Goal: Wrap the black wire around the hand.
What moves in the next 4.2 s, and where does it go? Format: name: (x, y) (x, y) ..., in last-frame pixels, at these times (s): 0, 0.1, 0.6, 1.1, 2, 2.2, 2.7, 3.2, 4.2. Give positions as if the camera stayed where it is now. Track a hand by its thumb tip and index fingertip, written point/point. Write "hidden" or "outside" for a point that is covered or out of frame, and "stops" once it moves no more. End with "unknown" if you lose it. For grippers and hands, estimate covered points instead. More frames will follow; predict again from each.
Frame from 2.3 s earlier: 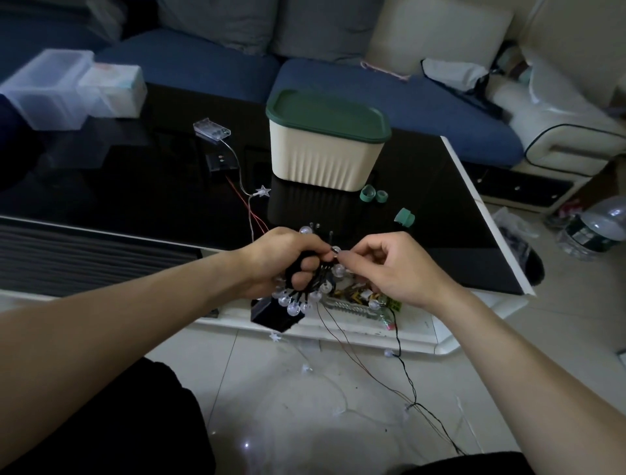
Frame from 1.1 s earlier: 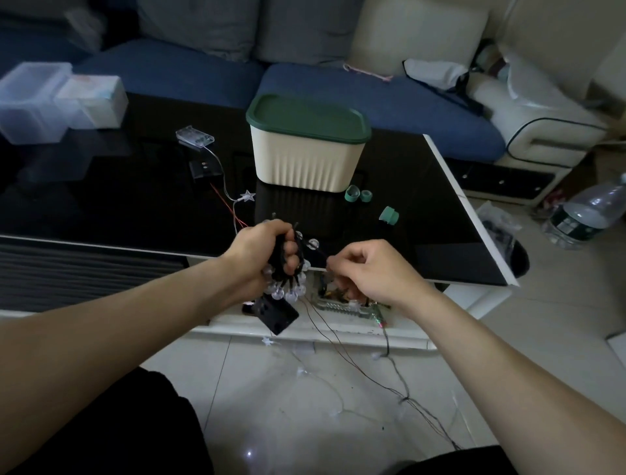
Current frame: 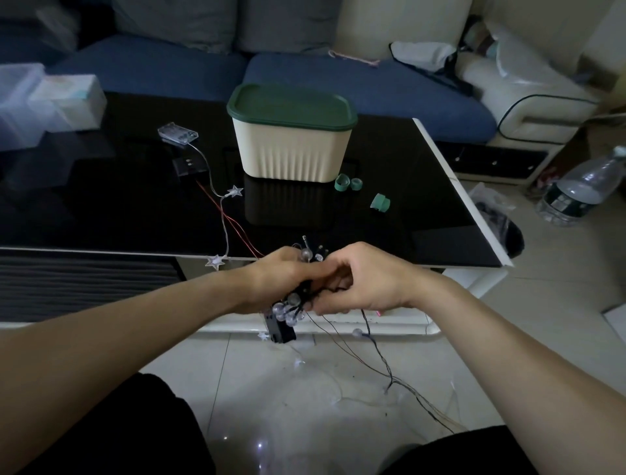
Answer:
black-wire string lights with clear globe bulbs: (297, 292) (297, 292) (305, 280) (287, 287) (276, 249) (259, 238) (263, 246) (249, 235) (284, 280)
left hand: (337, 264)/(329, 291) (340, 259)/(323, 293) (313, 306)/(310, 293) (318, 260)/(311, 290) (271, 204)/(277, 216) (251, 196)/(258, 204) (266, 201)/(262, 217) (247, 199)/(251, 206) (305, 253)/(312, 279)
right hand: (312, 307)/(316, 294) (310, 313)/(316, 290) (346, 285)/(349, 286) (340, 278)/(348, 286) (303, 254)/(308, 273) (303, 270)/(306, 286) (293, 282)/(308, 252) (311, 254)/(315, 265) (300, 264)/(299, 266)

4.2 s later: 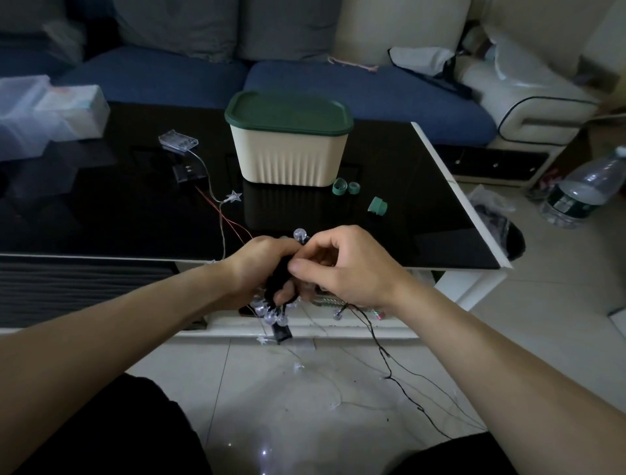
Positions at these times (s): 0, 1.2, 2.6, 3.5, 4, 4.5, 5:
black-wire string lights with clear globe bulbs: (279, 283) (269, 262) (272, 269) (244, 244) (255, 249) (285, 282) (291, 283)
left hand: (300, 257)/(307, 282) (283, 226)/(273, 239) (290, 241)/(292, 258) (249, 215)/(249, 220) (257, 209)/(255, 221) (312, 256)/(324, 273) (318, 250)/(316, 266)
right hand: (294, 267)/(292, 269) (327, 258)/(334, 282) (329, 291)/(329, 283) (376, 270)/(386, 288) (343, 292)/(345, 297) (321, 289)/(314, 292) (327, 242)/(326, 252)

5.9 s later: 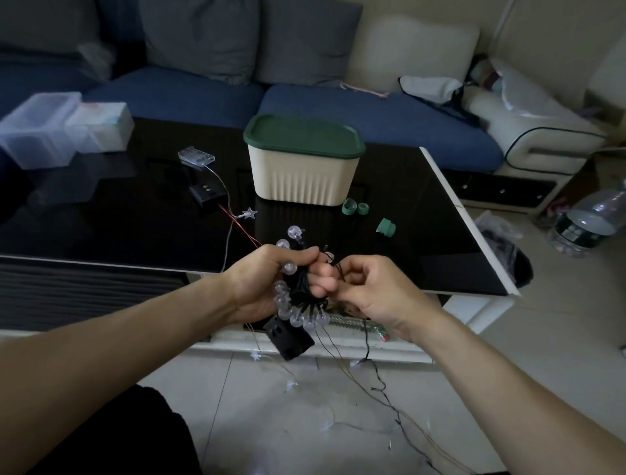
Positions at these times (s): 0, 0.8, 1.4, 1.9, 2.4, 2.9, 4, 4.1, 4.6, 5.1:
black-wire string lights with clear globe bulbs: (297, 288) (285, 288) (278, 271) (295, 304) (284, 318) (278, 289) (280, 289) (283, 301) (284, 313) (277, 348)
left hand: (319, 253)/(330, 264) (299, 254)/(292, 266) (288, 225)/(300, 240) (339, 276)/(342, 307) (335, 291)/(313, 315) (298, 251)/(294, 266) (308, 246)/(293, 275) (319, 265)/(318, 296) (308, 292)/(315, 321) (317, 332)/(291, 341)
right hand: (320, 290)/(328, 285) (353, 251)/(355, 271) (293, 329)/(302, 341) (318, 282)/(336, 279) (329, 292)/(320, 277) (343, 271)/(347, 288) (277, 315)/(280, 340) (281, 320)/(291, 344) (300, 294)/(322, 294) (324, 320)/(342, 317)

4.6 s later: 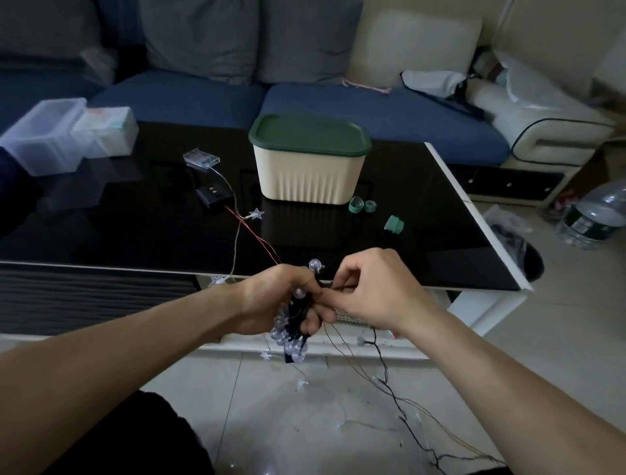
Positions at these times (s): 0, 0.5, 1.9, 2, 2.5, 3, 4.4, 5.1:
black-wire string lights with clear globe bulbs: (296, 313) (291, 348) (282, 283) (290, 292) (293, 309) (291, 318) (265, 274) (282, 275)
left hand: (320, 292)/(328, 321) (331, 332)/(305, 342) (314, 256)/(318, 268) (319, 264)/(319, 283) (337, 287)/(322, 317) (320, 295)/(324, 316) (282, 238)/(276, 251) (297, 241)/(299, 257)
right hand: (312, 294)/(334, 293) (337, 320)/(355, 316) (302, 327)/(305, 326) (306, 316)/(310, 319) (323, 293)/(332, 275) (321, 305)/(325, 289) (352, 243)/(356, 255) (308, 289)/(287, 290)

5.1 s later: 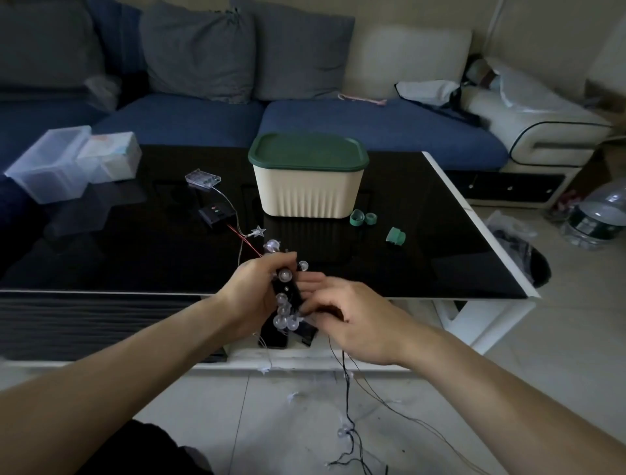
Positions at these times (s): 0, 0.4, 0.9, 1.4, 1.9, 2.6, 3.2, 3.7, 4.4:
black-wire string lights with clear globe bulbs: (286, 295) (283, 303) (295, 316) (296, 331) (297, 326) (303, 323) (290, 326) (285, 325) (294, 316)
left hand: (299, 259)/(301, 276) (309, 268)/(308, 289) (308, 318)/(322, 305) (318, 327)/(316, 327) (317, 326)/(310, 312) (315, 321)/(333, 309) (307, 296)/(330, 332) (319, 303)/(307, 316) (315, 307)/(334, 316)
right hand: (312, 309)/(291, 310) (312, 323)/(307, 318) (311, 323)/(315, 336) (309, 339)/(318, 327) (322, 329)/(316, 335) (324, 318)/(316, 326) (298, 314)/(309, 310) (311, 329)/(329, 302) (346, 291)/(372, 311)

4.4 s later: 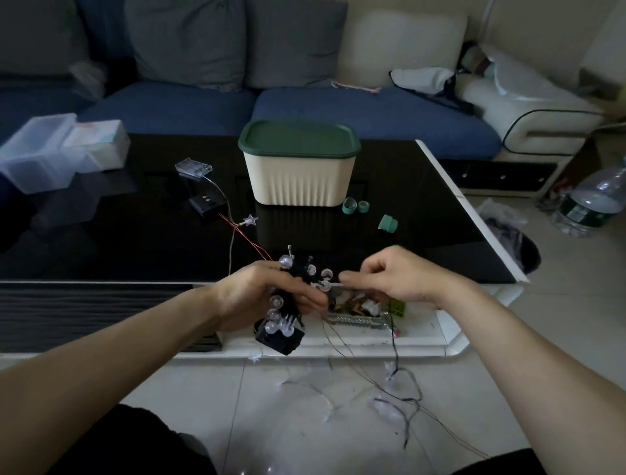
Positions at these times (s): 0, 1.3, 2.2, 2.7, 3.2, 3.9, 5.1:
black-wire string lights with clear globe bulbs: (285, 302) (279, 312) (262, 278) (278, 280) (297, 317) (279, 298) (238, 262)
left hand: (305, 292)/(324, 301) (311, 281)/(311, 306) (276, 243)/(278, 256) (291, 256)/(313, 254) (325, 291)/(342, 326) (304, 255)/(288, 278) (235, 226)/(231, 239)
right hand: (336, 276)/(362, 296) (357, 254)/(353, 263) (368, 259)/(366, 274) (317, 318)/(311, 321) (316, 302)/(319, 305) (342, 286)/(354, 296) (407, 247)/(418, 271)

